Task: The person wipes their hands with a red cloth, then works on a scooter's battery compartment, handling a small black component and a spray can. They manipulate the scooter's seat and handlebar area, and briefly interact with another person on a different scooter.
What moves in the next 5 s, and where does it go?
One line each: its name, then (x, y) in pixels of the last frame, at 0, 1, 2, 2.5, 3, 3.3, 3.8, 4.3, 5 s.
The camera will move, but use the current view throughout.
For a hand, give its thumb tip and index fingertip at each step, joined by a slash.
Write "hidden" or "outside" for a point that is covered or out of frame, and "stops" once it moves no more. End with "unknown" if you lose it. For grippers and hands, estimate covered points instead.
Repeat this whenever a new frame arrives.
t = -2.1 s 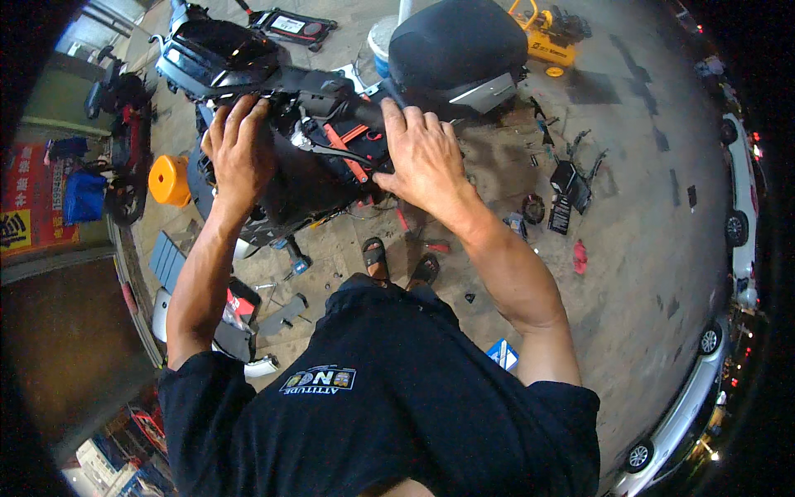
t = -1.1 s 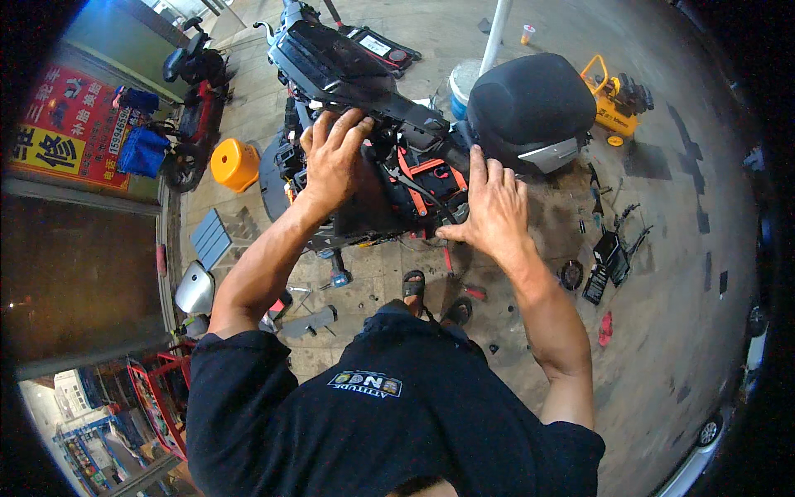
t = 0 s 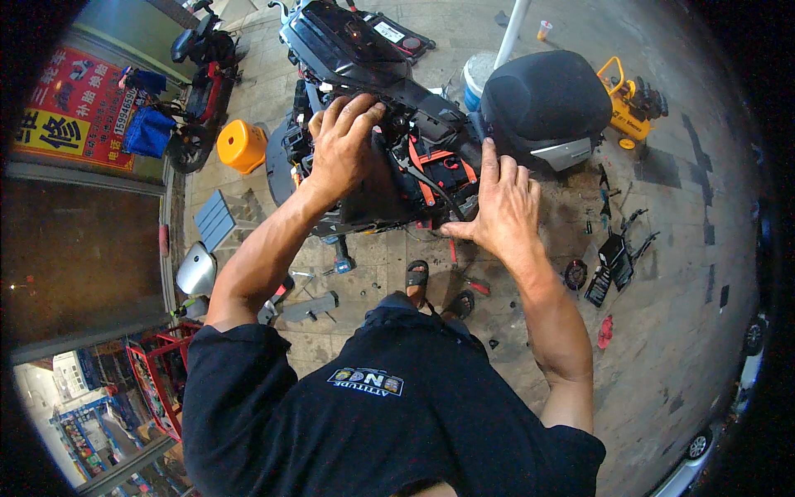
right hand: (463, 213)/(492, 141) (459, 222)/(488, 150) (457, 231)/(490, 147) (460, 221)/(485, 147) (460, 222)/(487, 140) (473, 204)/(494, 137) (472, 206)/(495, 135) (470, 209)/(493, 141) (478, 188)/(490, 141)

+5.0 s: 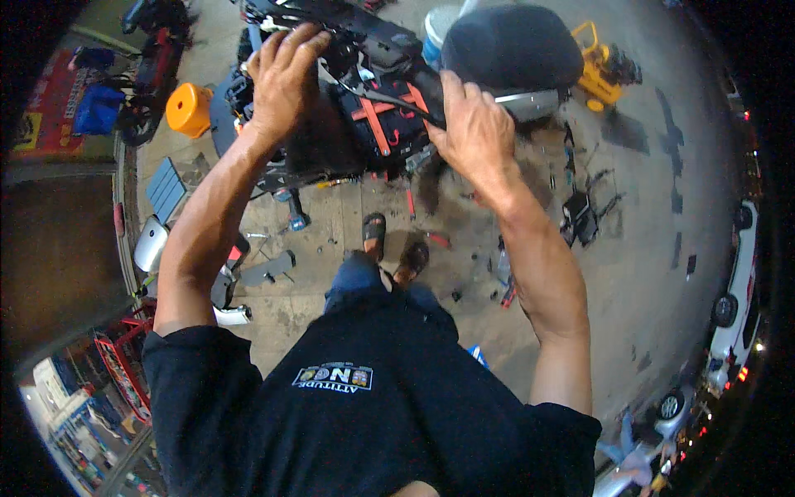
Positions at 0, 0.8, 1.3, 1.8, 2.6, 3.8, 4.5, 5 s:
black scooter handlebar assembly: (320, 12) outside outside outside outside (320, 3) (327, 3) outside
left hand: (304, 64)/(328, 35) (330, 64)/(348, 34) (343, 69)/(357, 34) (342, 63)/(359, 34) (329, 62)/(348, 32) (306, 57)/(329, 28) (309, 54)/(319, 26) (315, 64)/(335, 33)
right hand: (435, 126)/(449, 75) (415, 135)/(465, 65) (427, 135)/(474, 63) (431, 129)/(474, 63) (433, 111)/(459, 77) (407, 126)/(445, 64) (393, 130)/(434, 57) (410, 147)/(448, 54)

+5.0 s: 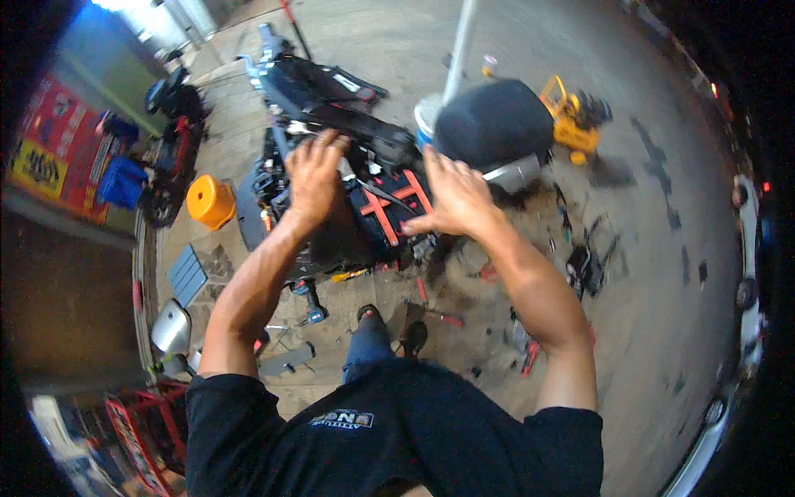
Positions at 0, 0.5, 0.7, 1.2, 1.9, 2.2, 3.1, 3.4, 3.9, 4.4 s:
black scooter handlebar assembly: (320, 106) (328, 98) (324, 100) (329, 98) (329, 89) (323, 102) (329, 109) (338, 106) (355, 130) (331, 112)
left hand: (331, 163)/(345, 137) (372, 185)/(375, 160) (382, 190)/(387, 158) (387, 191)/(394, 162) (382, 180)/(384, 158) (360, 178)/(366, 147) (335, 165)/(348, 135) (337, 161)/(352, 131) (346, 151)/(346, 129) (340, 168)/(350, 138)
right hand: (413, 229)/(434, 145) (262, 41)/(297, 1) (260, 59)/(284, 18) (265, 62)/(287, 16) (243, 43)/outside (399, 169)/(424, 80) (428, 204)/(440, 156) (427, 215)/(445, 153) (427, 214)/(447, 149) (414, 158)/(390, 114)

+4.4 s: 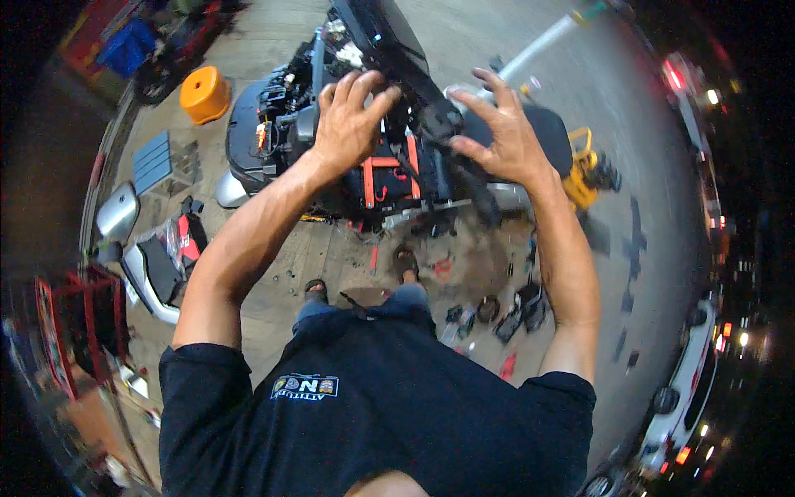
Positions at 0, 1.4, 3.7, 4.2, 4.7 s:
black scooter handlebar assembly: (391, 56) (370, 32) hidden hidden hidden
left hand: (370, 115)/(397, 91) (381, 221)/(312, 179) (351, 196)/(290, 171) (305, 181)/(266, 176) (335, 198)/(297, 180)
right hand: (454, 142)/(454, 90) (335, 74)/(322, 60) unknown

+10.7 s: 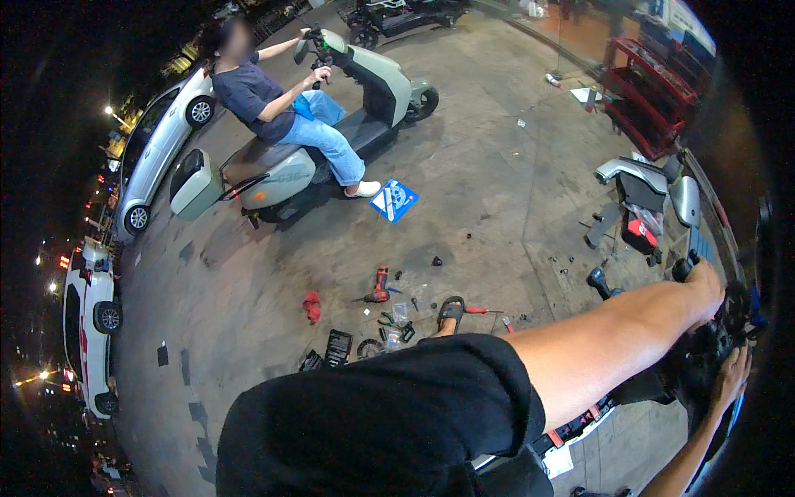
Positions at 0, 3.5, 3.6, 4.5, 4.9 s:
left hand: (698, 317)/(712, 295) (701, 309)/(705, 296) (704, 311)/(708, 299) (490, 248)/(492, 228) (417, 287)/(415, 276)

